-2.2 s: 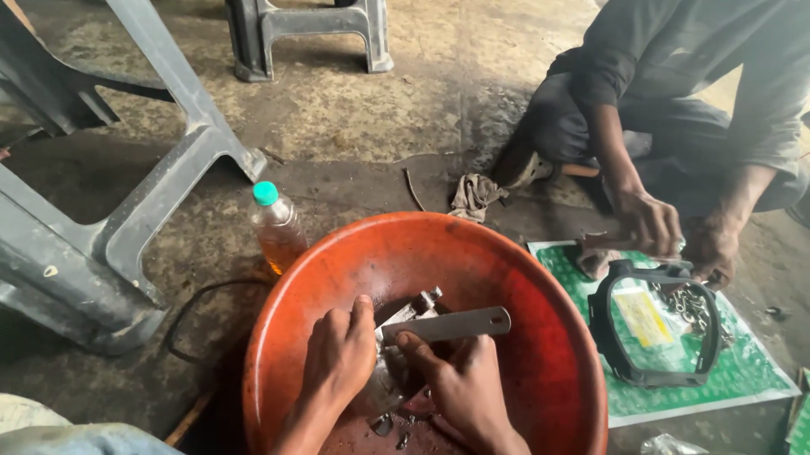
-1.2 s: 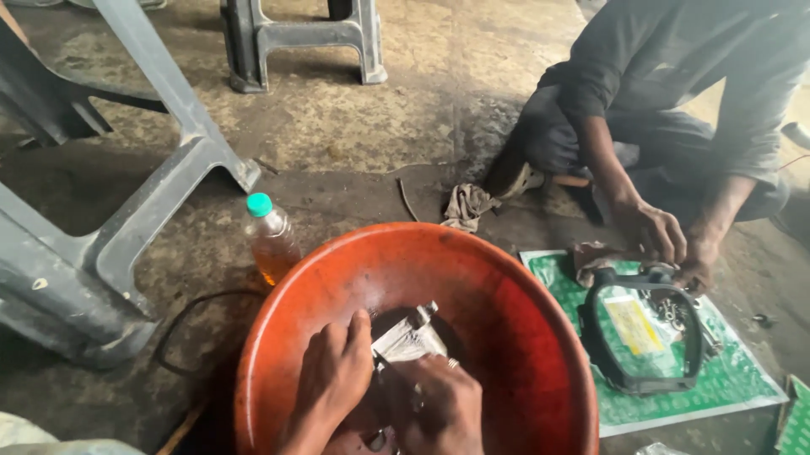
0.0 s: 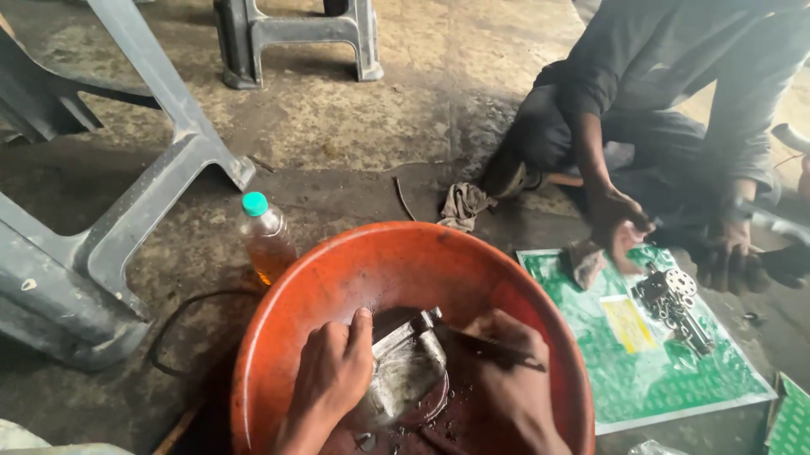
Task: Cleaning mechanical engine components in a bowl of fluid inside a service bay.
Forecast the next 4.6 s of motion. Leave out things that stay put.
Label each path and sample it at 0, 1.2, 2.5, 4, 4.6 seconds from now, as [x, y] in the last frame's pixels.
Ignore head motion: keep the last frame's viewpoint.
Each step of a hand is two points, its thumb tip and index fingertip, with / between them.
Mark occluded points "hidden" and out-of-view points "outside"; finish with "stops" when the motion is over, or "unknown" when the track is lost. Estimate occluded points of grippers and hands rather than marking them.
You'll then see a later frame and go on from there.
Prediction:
flat steel scraper blade: [494, 348] [437, 348] [473, 352] [344, 438] [344, 438]
silver metal engine cover: [402, 370] [410, 369] [397, 371] [344, 353] [357, 383]
left hand: [365, 310]/[356, 358] [390, 317]/[376, 361] [371, 314]/[357, 357] [293, 254]/[310, 286] [341, 286]/[348, 346]
right hand: [460, 343]/[468, 348] [430, 362]/[432, 356] [453, 364]/[453, 368] [413, 430]/[412, 425] [361, 364]/[345, 348]

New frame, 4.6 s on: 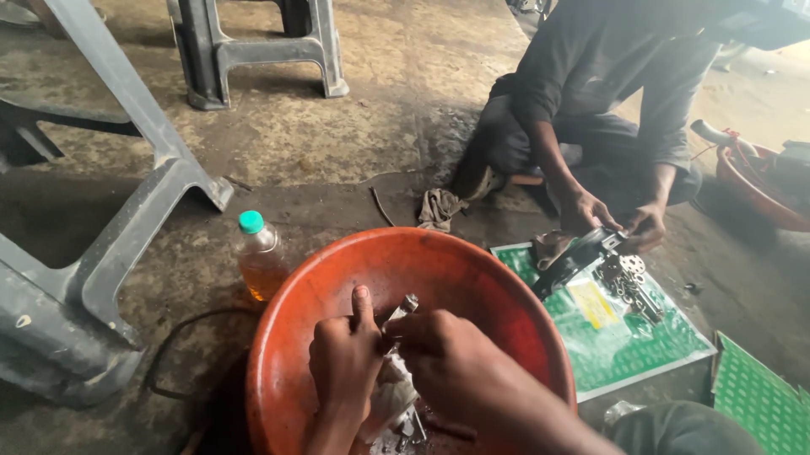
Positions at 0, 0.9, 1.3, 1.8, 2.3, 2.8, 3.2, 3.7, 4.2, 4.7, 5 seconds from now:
silver metal engine cover: [390, 377] [412, 353] [411, 350] [402, 362] [409, 387] [405, 379] [400, 383] [394, 371] [359, 349] [387, 356] [399, 380]
left hand: [365, 290]/[375, 345] [371, 289]/[377, 345] [373, 291]/[375, 348] [359, 291]/[374, 340] [382, 305]/[384, 369] [380, 302]/[378, 364] [370, 301]/[369, 364] [346, 291]/[347, 359] [270, 272]/[299, 298] [324, 277]/[349, 312] [356, 290]/[378, 329]
right hand: [403, 356]/[383, 344] [385, 396]/[414, 339] [395, 386]/[407, 368] [421, 361]/[427, 343] [430, 332]/[416, 327] [415, 372]/[433, 340] [418, 352]/[418, 327] [452, 404]/[428, 367] [393, 333]/[398, 336] [438, 385]/[446, 392] [430, 344]/[463, 347]

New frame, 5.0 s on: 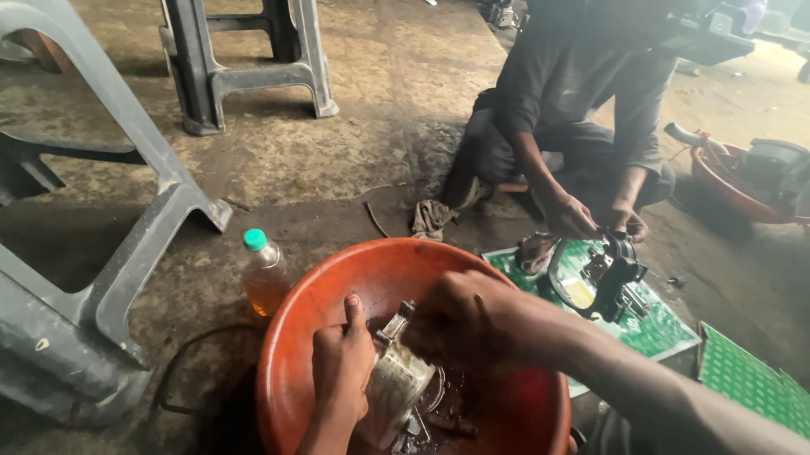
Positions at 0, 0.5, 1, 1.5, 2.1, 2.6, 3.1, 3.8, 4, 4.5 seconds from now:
flat steel scraper blade: [416, 422] [416, 422] [416, 422] [416, 422] [416, 422] [416, 422] [416, 422] [416, 422] [416, 422] [425, 366]
silver metal engine cover: [394, 379] [394, 393] [402, 395] [406, 360] [423, 365] [410, 369] [402, 373] [393, 364] [392, 358] [393, 353]
left hand: [352, 297]/[373, 332] [363, 299]/[385, 346] [378, 301]/[369, 357] [391, 305]/[379, 363] [390, 311]/[378, 368] [389, 307]/[383, 370] [364, 300]/[356, 356] [345, 292]/[343, 349] stops
right hand: [419, 340]/[450, 342] [393, 365]/[390, 350] [420, 360]/[394, 334] [369, 423]/[428, 338] [393, 396]/[416, 369] [397, 413]/[418, 319] [466, 353]/[450, 344] [445, 403]/[439, 387] [449, 393]/[453, 386] [450, 356]/[451, 357]

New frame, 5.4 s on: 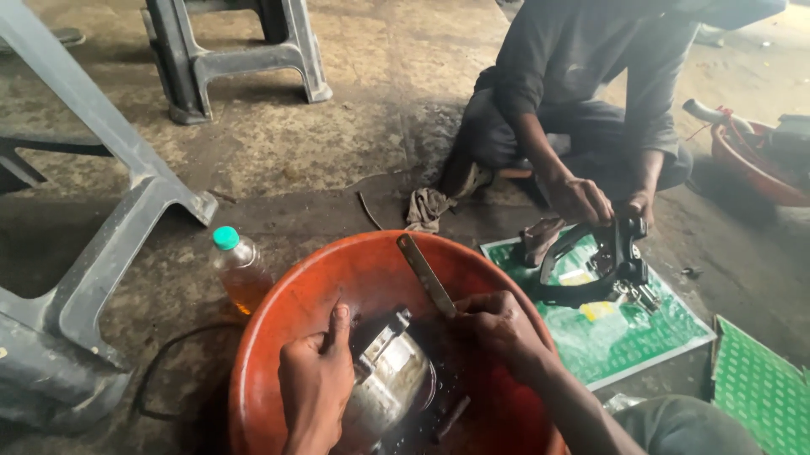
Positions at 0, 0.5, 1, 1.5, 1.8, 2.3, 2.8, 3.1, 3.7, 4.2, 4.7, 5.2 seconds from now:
flat steel scraper blade: [428, 277] [469, 310] [464, 330] [442, 325] [447, 318] [439, 314] [440, 311] [428, 333] [440, 306] [426, 314] [460, 288] [451, 323]
silver metal engine cover: [385, 379] [394, 385] [394, 379] [389, 382] [391, 380] [390, 378] [392, 376] [387, 377] [388, 373] [389, 372] [400, 370] [390, 379]
left hand: [346, 308]/[346, 372] [353, 305]/[349, 369] [355, 303]/[347, 369] [358, 302]/[356, 365] [363, 300]/[357, 366] [375, 302]/[373, 355] [384, 306]/[376, 352] [378, 307]/[370, 350] [372, 304]/[373, 339] [376, 305]/[374, 349] [369, 307]/[365, 355] [357, 307]/[351, 364]
right hand: [457, 323]/[446, 324] [436, 345]/[425, 339] [421, 368]/[419, 347] [413, 353]/[410, 362] [421, 357]/[419, 357] [415, 347]/[417, 355] [421, 339]/[420, 347] [417, 356]/[417, 347] [416, 341]/[416, 348] [418, 336]/[425, 347] [444, 322]/[440, 334] [417, 346]/[417, 367]

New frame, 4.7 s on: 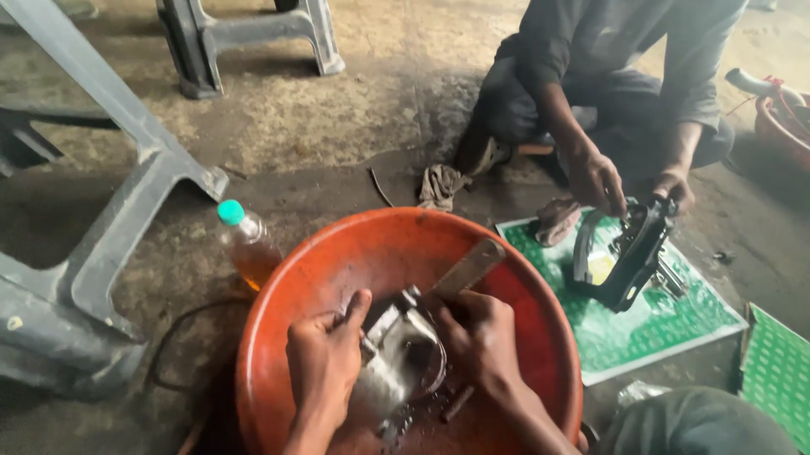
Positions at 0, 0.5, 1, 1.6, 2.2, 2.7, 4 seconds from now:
flat steel scraper blade: [462, 276] [452, 312] [434, 321] [434, 326] [432, 315] [461, 317] [403, 359]
silver metal engine cover: [396, 360] [387, 369] [387, 368] [387, 365] [389, 366] [375, 367] [377, 361]
left hand: [366, 295]/[362, 344] [353, 294]/[348, 352] [364, 312]/[356, 359] [360, 317]/[356, 352] [366, 314]/[360, 353] [329, 302]/[333, 336] [340, 303]/[349, 350]
right hand: [445, 311]/[440, 323] [415, 335]/[415, 357] [396, 351]/[390, 365] [409, 342]/[399, 350] [403, 343]/[400, 339] [425, 320]/[422, 310] [386, 354]/[385, 350]

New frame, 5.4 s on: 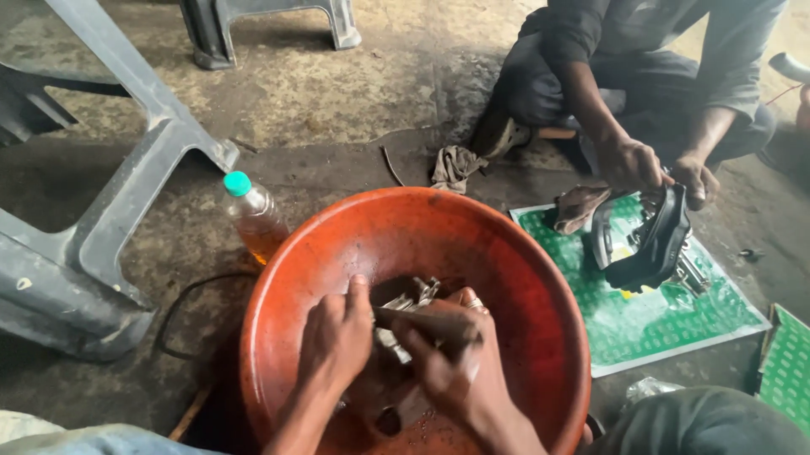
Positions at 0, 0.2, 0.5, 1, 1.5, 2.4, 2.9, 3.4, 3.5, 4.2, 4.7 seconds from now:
flat steel scraper blade: [428, 324] [428, 318] [519, 291] [487, 280] [448, 301] [436, 322] [452, 308] [517, 288] [512, 287] [463, 337] [455, 339]
silver metal engine cover: [392, 348] [395, 353] [405, 355] [400, 349] [396, 346] [400, 347] [407, 350] [399, 344] [401, 345] [407, 370] [412, 375]
left hand: [359, 274]/[366, 333] [377, 284]/[371, 333] [367, 282]/[363, 333] [346, 275]/[347, 328] [354, 277]/[354, 316] [364, 278]/[361, 322] [374, 278]/[371, 331] [347, 275]/[349, 332] [351, 276]/[349, 334] [399, 293]/[360, 344] [406, 287]/[380, 348]
right hand: [409, 330]/[407, 328] [420, 312]/[412, 303] [486, 293]/[482, 283] [466, 282]/[455, 286] [430, 301]/[423, 286] [425, 323]/[412, 306] [438, 308]/[423, 294] [494, 292]/[492, 271] [492, 291]/[483, 264] [443, 343]/[420, 313] [423, 341]/[423, 320]

